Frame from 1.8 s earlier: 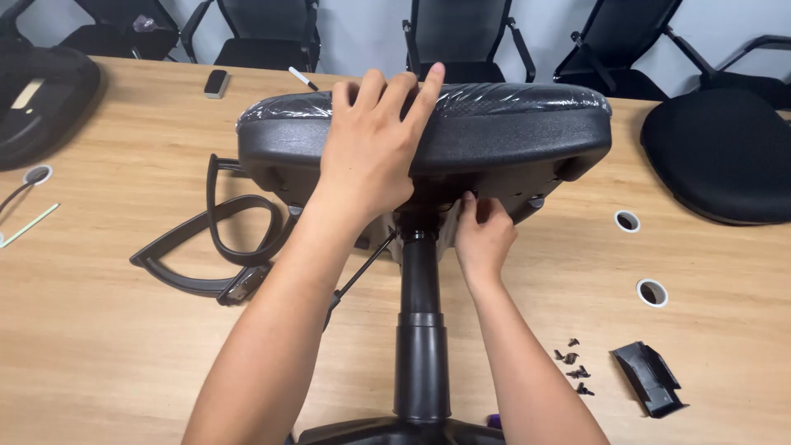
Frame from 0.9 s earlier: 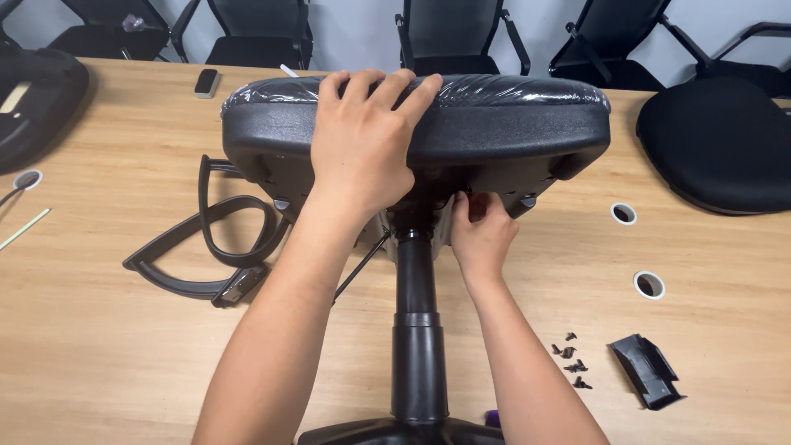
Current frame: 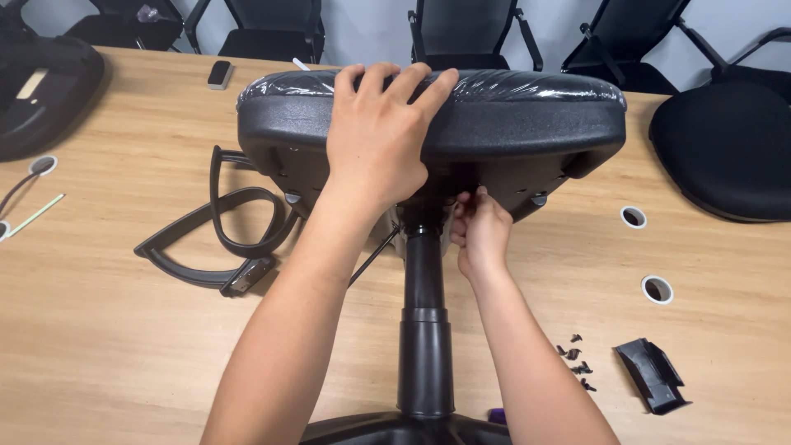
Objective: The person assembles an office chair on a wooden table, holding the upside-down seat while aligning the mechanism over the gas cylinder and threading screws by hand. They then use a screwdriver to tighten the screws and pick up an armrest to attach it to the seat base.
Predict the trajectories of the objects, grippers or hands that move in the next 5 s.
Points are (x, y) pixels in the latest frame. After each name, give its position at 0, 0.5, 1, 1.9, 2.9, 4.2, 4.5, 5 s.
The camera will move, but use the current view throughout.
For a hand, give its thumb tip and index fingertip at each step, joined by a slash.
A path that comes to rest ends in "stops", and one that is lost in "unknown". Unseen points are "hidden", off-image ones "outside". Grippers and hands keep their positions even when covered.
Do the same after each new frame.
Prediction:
left hand: (399, 140)/(448, 71) (403, 144)/(454, 74) (409, 150)/(456, 80) (401, 151)/(448, 85) (397, 153)/(448, 83) (399, 143)/(444, 74) (356, 174)/(395, 70) (309, 158)/(238, 105)
right hand: (482, 188)/(463, 202) (480, 188)/(480, 199) (480, 192)/(461, 208) (483, 190)/(479, 202) (475, 192)/(478, 201) (491, 166)/(489, 114) (510, 163)/(490, 121) (496, 156)/(495, 129)

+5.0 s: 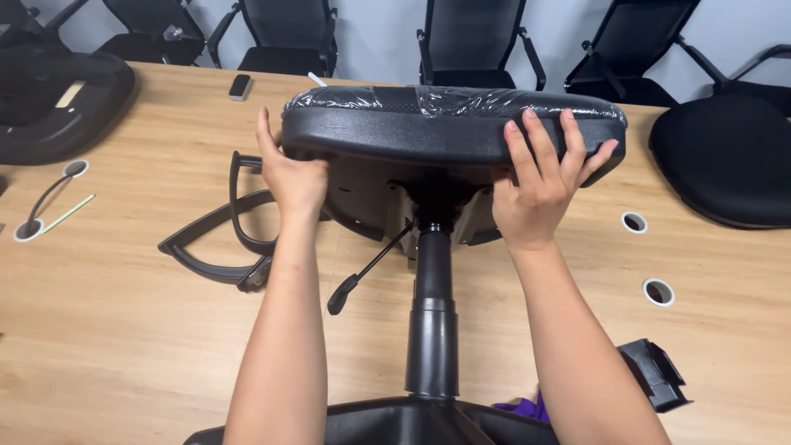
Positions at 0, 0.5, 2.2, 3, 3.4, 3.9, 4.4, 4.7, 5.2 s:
black office chair seat with cylinder and wheeled base: (451, 151) (445, 146) (381, 151) (444, 150) (448, 155) (442, 161) (424, 148) stops
small black screw: hidden hidden (583, 352) (482, 246) (383, 222) (390, 226) (382, 200) stops
left hand: (329, 155)/(264, 105) (319, 148)/(279, 106) (234, 182)/(247, 184) (311, 152)/(277, 98) (333, 149)/(286, 104) (332, 150)/(292, 110) (336, 131)/(285, 82) (330, 137)/(282, 94) (322, 144)/(278, 104)
right hand: (505, 153)/(504, 127) (493, 196)/(482, 175) (586, 358)/(585, 354) (484, 254)/(483, 239) (388, 229)/(382, 213) (389, 230)/(392, 224) (382, 206)/(385, 199) stops

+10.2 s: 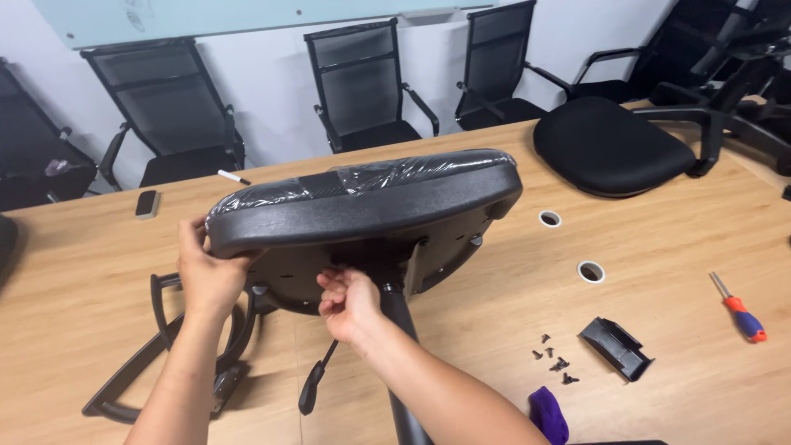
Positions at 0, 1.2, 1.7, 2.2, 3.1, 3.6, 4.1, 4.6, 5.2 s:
black office chair seat with cylinder and wheeled base: (368, 227) (390, 225) (389, 226) (377, 220) stops
left hand: (266, 244)/(212, 220) (271, 243)/(215, 218) (267, 246)/(211, 219) (249, 266)/(202, 228) (408, 290)/(387, 277) (525, 316)/(509, 300) (539, 368)/(532, 341) (536, 379)/(531, 349) (536, 371)/(529, 358)
right hand: (339, 269)/(329, 273) (341, 263)/(337, 268) (351, 276)/(338, 283) (400, 276)/(398, 275) (429, 246)/(420, 252) (521, 282)/(515, 283) (570, 327)/(568, 328) (559, 369)/(548, 348) (567, 348)/(560, 343)

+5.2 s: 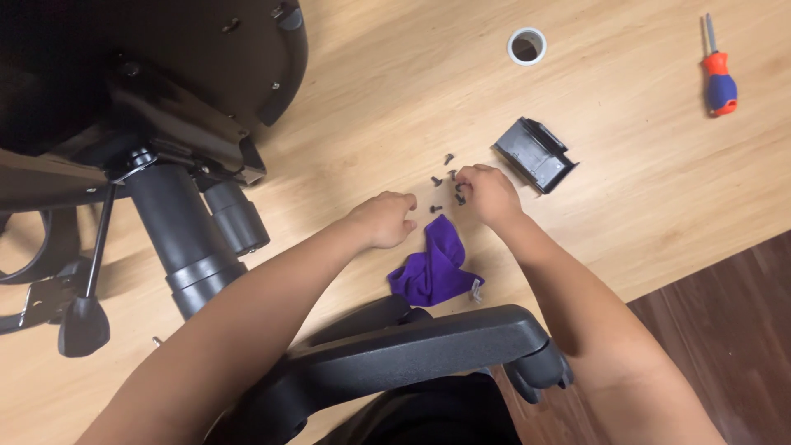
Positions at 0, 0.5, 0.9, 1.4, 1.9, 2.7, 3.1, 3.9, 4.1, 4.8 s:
black office chair seat with cylinder and wheeled base: (117, 56) (117, 56) (117, 56) (117, 56) (117, 56) (117, 56) (117, 56) (117, 56) (20, 89) (26, 106)
small black screw: (461, 198) (462, 194) (457, 180) (425, 165) (384, 145) (252, 134) (263, 128) (276, 121) (287, 115) (284, 107)
left hand: (413, 225)/(412, 208) (414, 217)/(414, 204) (413, 216)/(412, 204) (413, 220)/(411, 210) (391, 167)/(374, 163) (53, 191)/(54, 178) (34, 188)/(44, 176) (168, 188)/(143, 170) (102, 144)/(78, 120) outside
right hand: (465, 185)/(458, 180) (458, 201)/(461, 194) (456, 197)/(458, 195) (438, 186)/(437, 178) (383, 140)/(379, 142) (251, 141)/(254, 125) (261, 131)/(265, 126) (280, 128)/(281, 117) (286, 121)/(287, 113) (280, 113)/(277, 104)

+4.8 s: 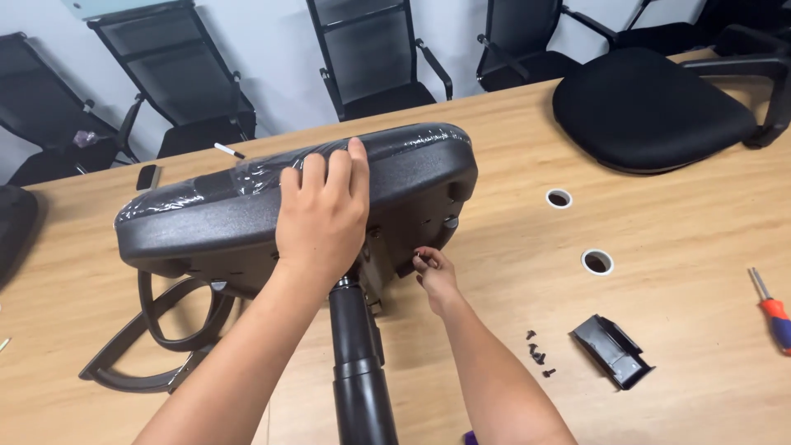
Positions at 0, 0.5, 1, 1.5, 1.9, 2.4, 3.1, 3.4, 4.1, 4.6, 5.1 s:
black office chair seat with cylinder and wheeled base: (297, 222) (305, 203) (320, 196) (321, 201) (325, 207) (345, 204) (320, 215) (309, 211) (308, 213) (322, 202) (326, 197)
small black screw: (419, 255) (411, 275) (393, 274) (386, 272) (389, 275) (394, 276) (389, 281) (393, 279) stops
left hand: (348, 188)/(350, 139) (344, 193)/(337, 126) (351, 180)/(348, 120) (351, 173)/(354, 144) (353, 178)/(362, 153) (356, 177)/(367, 160) (350, 188)/(360, 163) (356, 194)/(360, 162) (357, 199)/(358, 160) (352, 182)/(362, 150) (348, 174)/(362, 147)
right hand: (414, 258)/(415, 252) (416, 273)/(417, 271) (395, 277)/(394, 276) (395, 269)/(393, 273) (392, 271)/(395, 274) (397, 271)/(394, 279) (391, 278)/(391, 282) (394, 273)/(387, 282) stops

